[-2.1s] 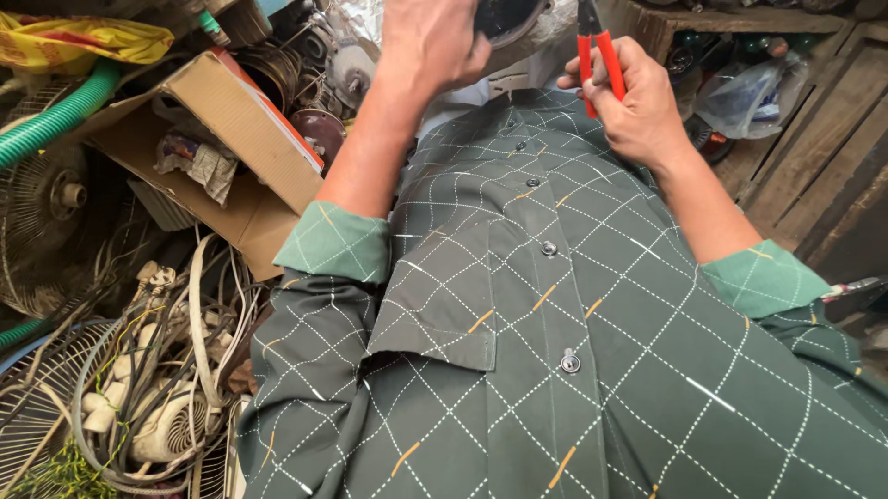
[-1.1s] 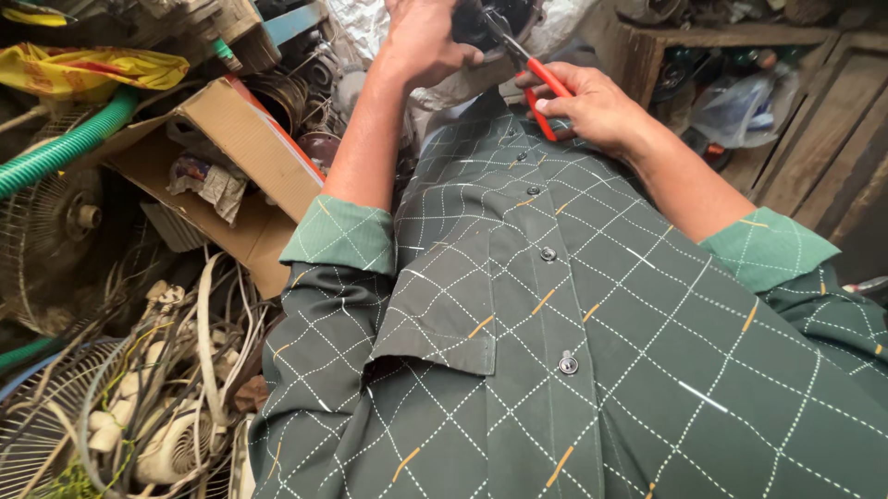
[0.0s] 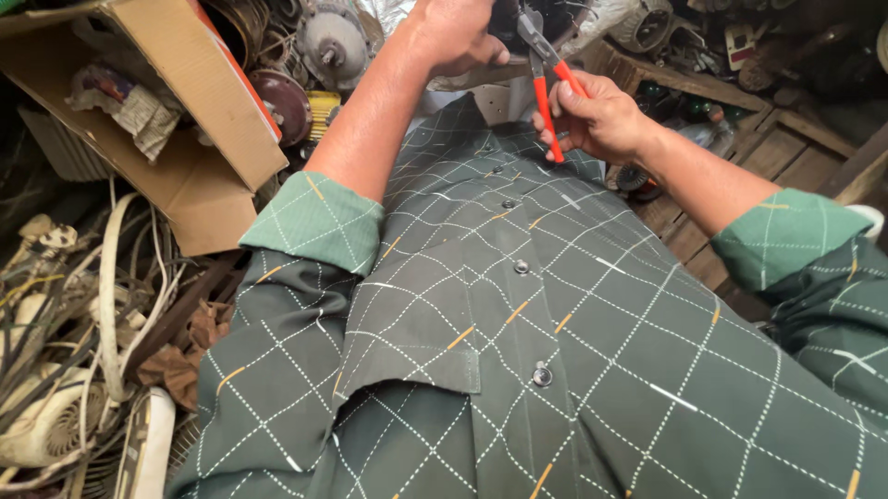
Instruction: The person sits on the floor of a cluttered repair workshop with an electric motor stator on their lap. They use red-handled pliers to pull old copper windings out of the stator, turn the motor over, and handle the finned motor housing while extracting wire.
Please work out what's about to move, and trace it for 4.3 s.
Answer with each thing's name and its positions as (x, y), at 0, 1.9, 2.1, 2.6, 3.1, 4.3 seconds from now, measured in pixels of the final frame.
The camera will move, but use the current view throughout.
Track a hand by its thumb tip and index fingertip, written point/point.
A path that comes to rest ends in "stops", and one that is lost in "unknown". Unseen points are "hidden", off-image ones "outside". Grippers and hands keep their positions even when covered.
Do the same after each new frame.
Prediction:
red-handled pliers: (548, 80) (568, 110) (560, 104) (590, 91) (702, 159) (773, 252)
finned motor stator with copper windings: (538, 22) (524, 20) (516, 18) outside outside outside
left hand: (504, 58)/(475, 30) outside (507, 10)/outside outside outside outside
right hand: (564, 88)/(559, 105) (565, 127)/(557, 136) (556, 123)/(550, 133) (583, 110)/(569, 111) (689, 163)/(678, 157) (766, 246)/(769, 239)

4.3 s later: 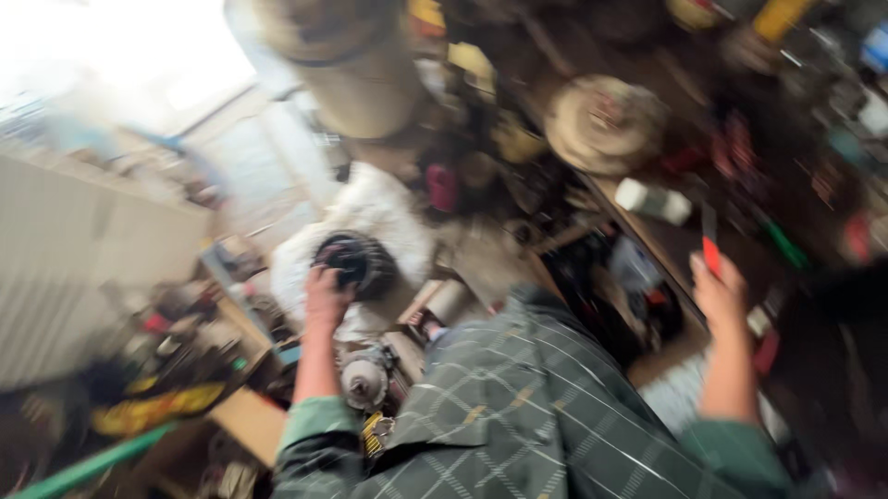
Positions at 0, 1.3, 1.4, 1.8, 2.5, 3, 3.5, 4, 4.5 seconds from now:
red-handled pliers: (710, 252) hidden hidden hidden hidden hidden hidden hidden (656, 240)
finned motor stator with copper windings: (352, 266) (356, 255) (356, 254) (355, 259) (369, 269) (375, 272) (375, 266) (378, 265) (359, 262)
left hand: (355, 278)/(345, 265) (370, 270)/(351, 261) (371, 270)/(355, 265) (367, 285)/(354, 281) (384, 276)/(381, 294) (370, 266)/(388, 272) (369, 268)/(366, 287) (361, 263)/(350, 257) (359, 284)/(306, 261)
right hand: (693, 254)/(699, 249) (367, 265)/(361, 228) (367, 259)/(360, 226) (365, 249)/(363, 232) (358, 256)/(346, 258) (363, 259)/(345, 258) (366, 251)/(355, 237) (378, 265)/(407, 263) (392, 266)/(375, 223)

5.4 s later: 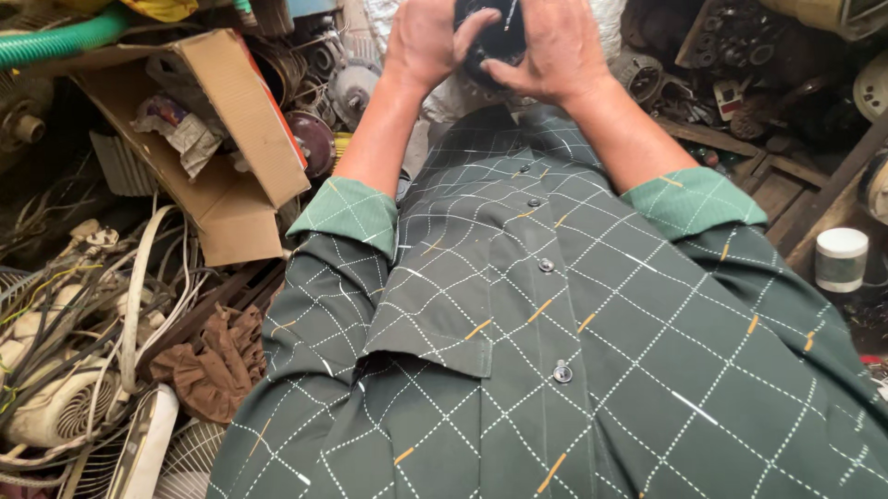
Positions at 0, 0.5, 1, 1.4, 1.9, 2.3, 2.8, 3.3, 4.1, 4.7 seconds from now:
red-handled pliers: (793, 309) (793, 309) (793, 309) (793, 309) (792, 312) (804, 303) (810, 315) (594, 114) (534, 116) (544, 112)
finned motor stator with copper windings: (493, 35) (504, 34) (516, 34) (492, 35) (463, 9) (497, 9) (499, 16) (498, 21) (503, 38) (493, 56)

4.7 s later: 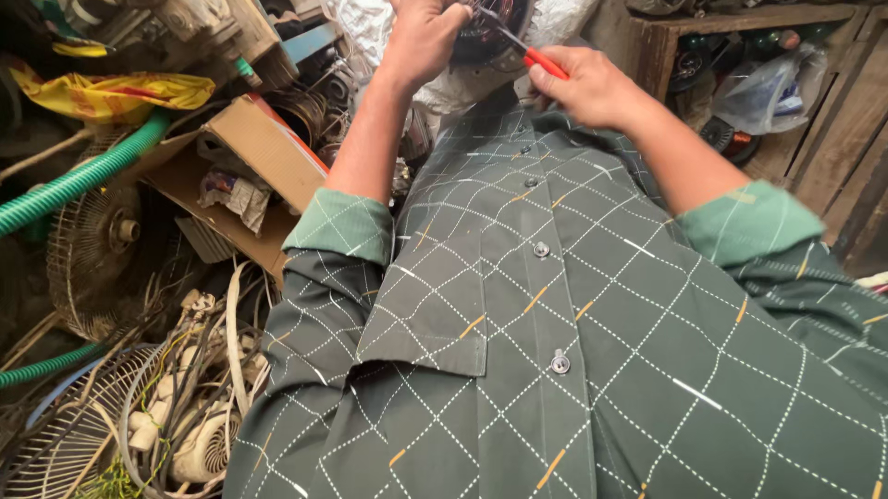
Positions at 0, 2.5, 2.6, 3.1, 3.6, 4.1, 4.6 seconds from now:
red-handled pliers: (536, 58) (541, 27) (538, 38) (538, 50) (531, 36) (519, 13) (538, 12)
finned motor stator with copper windings: (481, 19) hidden (489, 34) (493, 20) outside outside outside
right hand: (533, 72)/(533, 68) (536, 57)/(554, 52) (538, 59)/(555, 59) (544, 54)/(542, 85) (526, 49)/(536, 71) (509, 30)/(520, 40) (526, 27)/(533, 45)

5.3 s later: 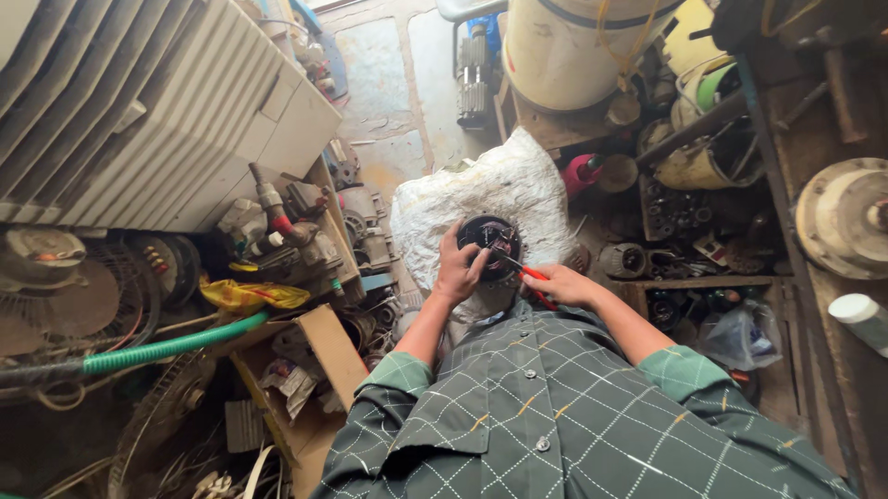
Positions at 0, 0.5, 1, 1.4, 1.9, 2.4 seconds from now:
red-handled pliers: (526, 273) (513, 283) (506, 278) (486, 225) (522, 227) (567, 261)
left hand: (488, 252)/(481, 249) (476, 253)/(472, 253) (472, 259)/(468, 260) (480, 276)/(469, 267) (469, 263)/(442, 234) (484, 281)/(478, 262)
right hand: (524, 280)/(524, 292) (510, 291)/(509, 303) (502, 285)/(505, 292) (483, 256)/(500, 232) (493, 237)/(520, 227) (541, 272)/(567, 279)

